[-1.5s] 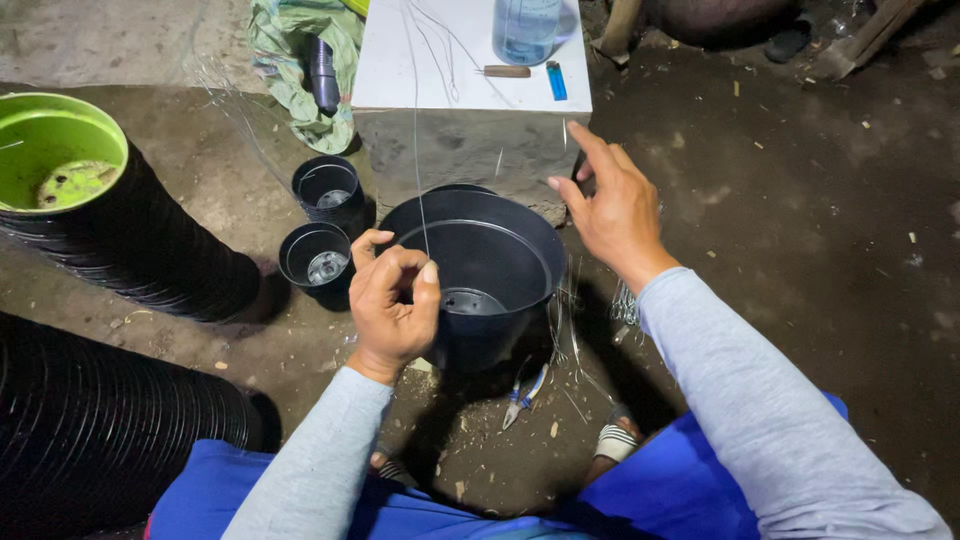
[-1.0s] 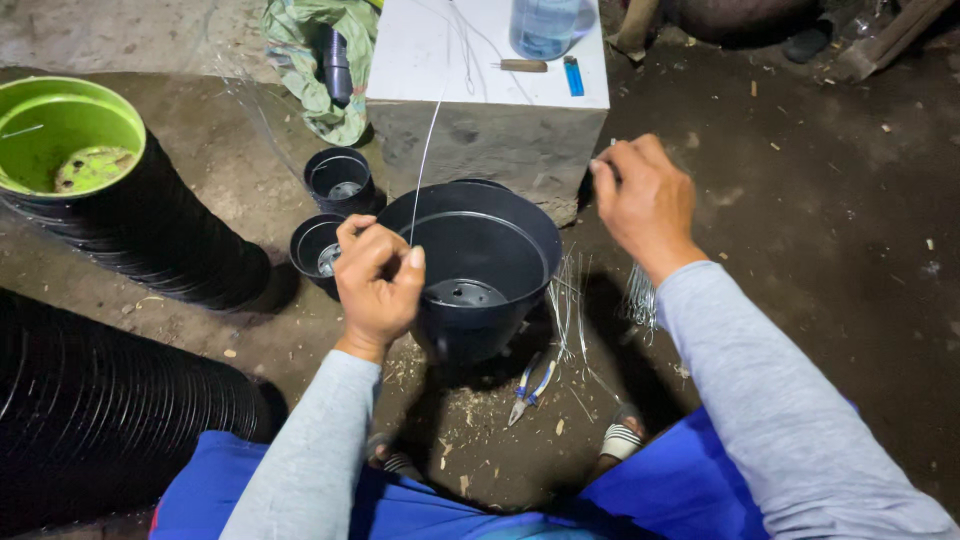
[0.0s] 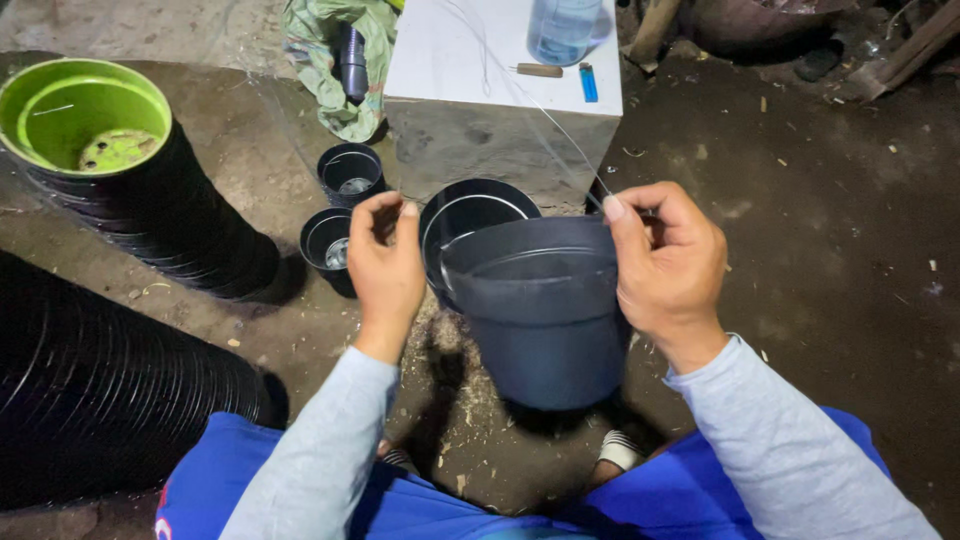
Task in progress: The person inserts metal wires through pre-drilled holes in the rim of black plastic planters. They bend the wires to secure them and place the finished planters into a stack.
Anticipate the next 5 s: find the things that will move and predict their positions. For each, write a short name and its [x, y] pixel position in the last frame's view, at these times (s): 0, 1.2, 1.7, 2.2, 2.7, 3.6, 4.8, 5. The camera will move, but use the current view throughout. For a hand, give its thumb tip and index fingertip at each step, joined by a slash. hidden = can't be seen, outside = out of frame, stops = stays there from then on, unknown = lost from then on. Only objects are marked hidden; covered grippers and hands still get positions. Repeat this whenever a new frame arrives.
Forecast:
black plastic planter: [540, 307] [549, 289] [540, 289] [542, 289] [504, 245] [498, 226] [491, 238] [484, 235]
three-strand wire hanger: [518, 90] [467, 138] [475, 140] [480, 132] [494, 135] [508, 146] [506, 157] [496, 157]
left hand: [410, 198]/[401, 193] [530, 265]/[527, 247] [527, 265]/[521, 246] [527, 268]/[522, 246] [535, 275]/[532, 250] [521, 283]/[522, 265] [532, 273]/[528, 251] [530, 255]/[523, 253]
right hand: [614, 203]/[613, 211] [583, 240]/[576, 239] [572, 243]/[566, 242] [578, 245]/[569, 245] [563, 261]/[562, 250] [534, 278]/[545, 268] stops

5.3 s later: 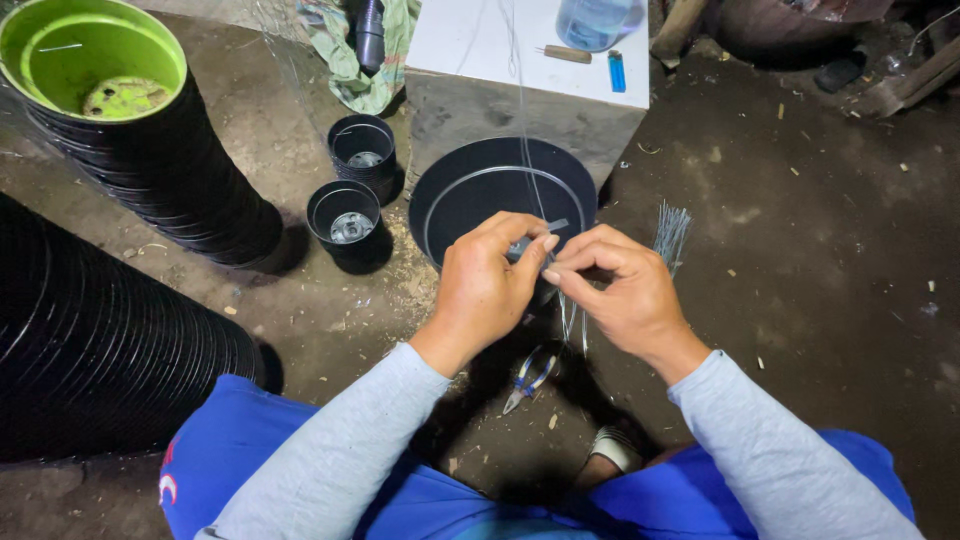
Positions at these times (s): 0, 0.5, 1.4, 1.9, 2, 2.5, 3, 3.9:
black plastic planter: [502, 219] [510, 221] [519, 224] [468, 269] [458, 282] [447, 308] [447, 370] outside
three-strand wire hanger: [523, 138] [536, 145] [490, 192] [399, 226] [402, 234] [429, 255] [375, 280] hidden
left hand: [551, 239]/[543, 231] [558, 263]/[558, 253] [420, 154]/[401, 137] [350, 205]/[371, 191] [352, 207]/[363, 184] [388, 246]/[412, 220] [368, 250]/[411, 234] unknown
right hand: [552, 276]/[557, 268] [551, 266]/[565, 257] [545, 296]/[552, 279] [543, 348]/[541, 329] [537, 360]/[531, 344] [508, 385]/[503, 366] [539, 391]/[507, 368] [35, 26]/outside

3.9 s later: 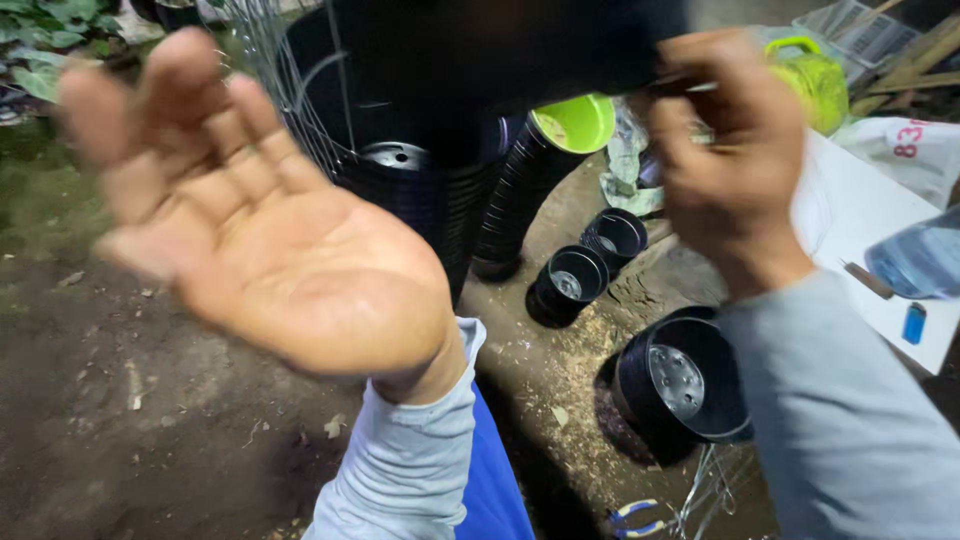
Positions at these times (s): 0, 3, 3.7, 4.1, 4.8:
three-strand wire hanger: hidden [714, 507] outside outside outside
right hand: [652, 106]/[665, 89] [693, 530]/[690, 532] [865, 503]/[859, 510] [822, 519]/outside [862, 489]/[852, 521]

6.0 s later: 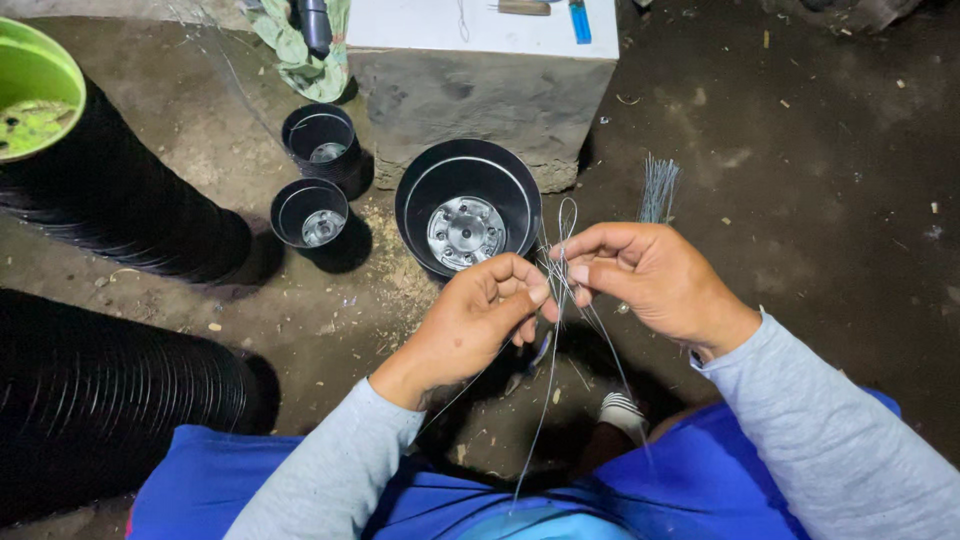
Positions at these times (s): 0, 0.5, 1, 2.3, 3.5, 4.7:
three-strand wire hanger: [557, 322] [539, 327] [545, 305] [560, 353] [723, 148] [701, 79]
left hand: [541, 291]/[545, 296] [535, 289]/[535, 288] [528, 275]/[524, 261] [373, 147]/[397, 127] [433, 259]/[437, 261] [489, 226]/[492, 212]
right hand: [577, 271]/[554, 258] [554, 271]/[535, 254] [545, 283]/[524, 240] [586, 349]/[578, 349] [598, 283]/[595, 279] [542, 243]/[539, 230]

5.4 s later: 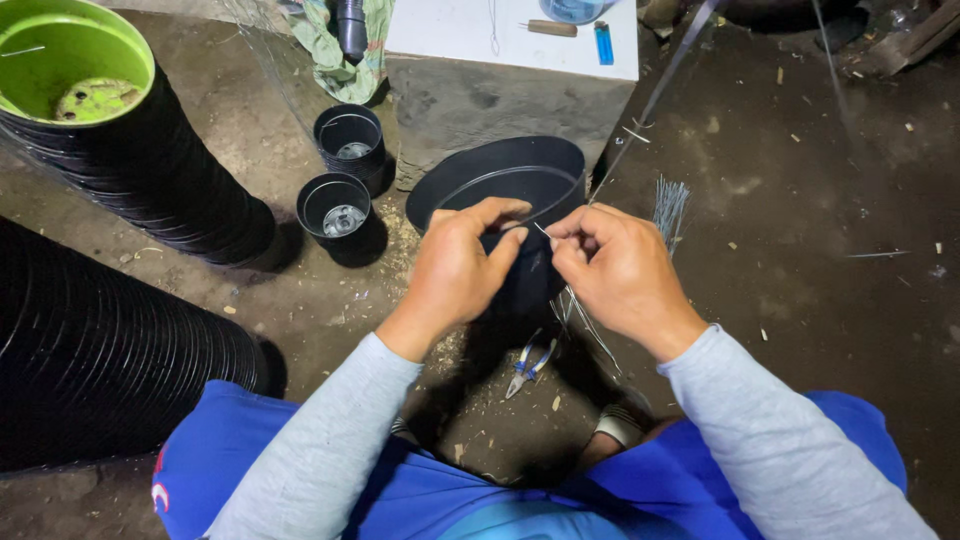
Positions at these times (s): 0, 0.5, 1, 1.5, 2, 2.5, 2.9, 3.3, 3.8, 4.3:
three-strand wire hanger: [660, 90] [591, 90] [557, 70] [623, 73] [551, 80] [643, 70] [617, 73] [603, 76] [600, 84] [610, 65]
left hand: [525, 235]/[525, 210] [547, 258]/[540, 244] [557, 252]/[547, 242] [558, 275]/[550, 267] [555, 272]/[550, 264] [560, 268]/[553, 248] [563, 253]/[557, 246] [560, 240]/[554, 231] [561, 252]/[560, 240] [541, 250]/[537, 238]
right hand: [563, 243]/[558, 234] [556, 252]/[563, 231] [558, 258]/[560, 228] [558, 272]/[571, 260] [564, 279]/[570, 256] [570, 263]/[572, 258] [574, 262]/[577, 254] [569, 275]/[571, 265] [553, 250]/[574, 247] [538, 270]/[538, 260]

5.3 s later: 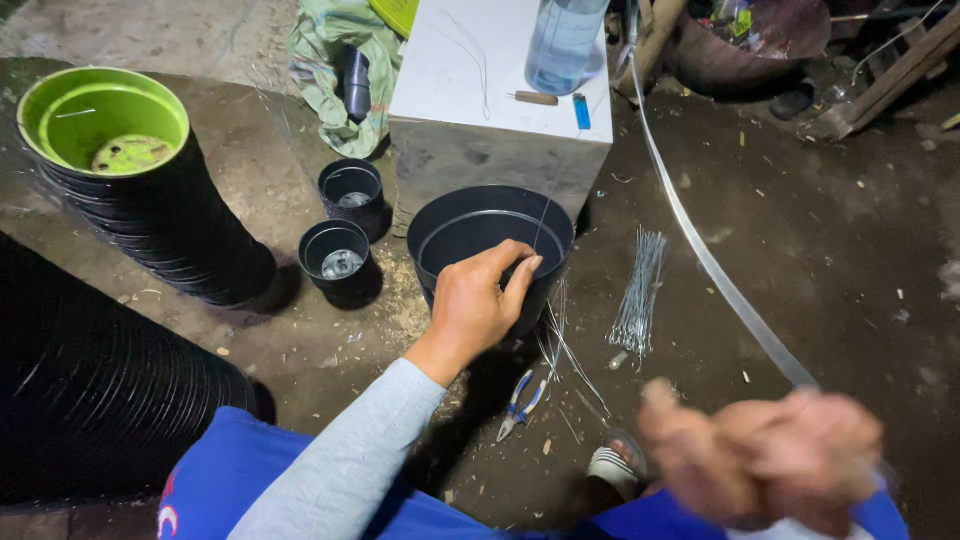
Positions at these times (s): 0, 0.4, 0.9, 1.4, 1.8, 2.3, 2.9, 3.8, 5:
black plastic planter: [490, 258] [491, 258] [492, 268] [503, 269] [536, 329] [554, 326] [558, 328] [528, 292] [522, 233]
three-strand wire hanger: [638, 105] [642, 102] [630, 121] [627, 142] [626, 166] [574, 155] [524, 176] [507, 177] [515, 187]
left hand: [536, 261]/[529, 256] [535, 258]/[528, 254] [492, 240]/[490, 236] [411, 193]/[422, 224] [406, 199]/[430, 242] [587, 324]/[587, 290] [546, 295]/[551, 277] [561, 307]/[561, 285] [549, 322]/[550, 307]
right hand: [636, 386]/[655, 403] [774, 251]/[779, 223] [688, 244]/[692, 246] [665, 239]/[665, 237] [651, 248]/[647, 247] [624, 235]/[622, 234] [600, 273]/[595, 268] [593, 292]/[593, 283] [558, 312]/[567, 300]

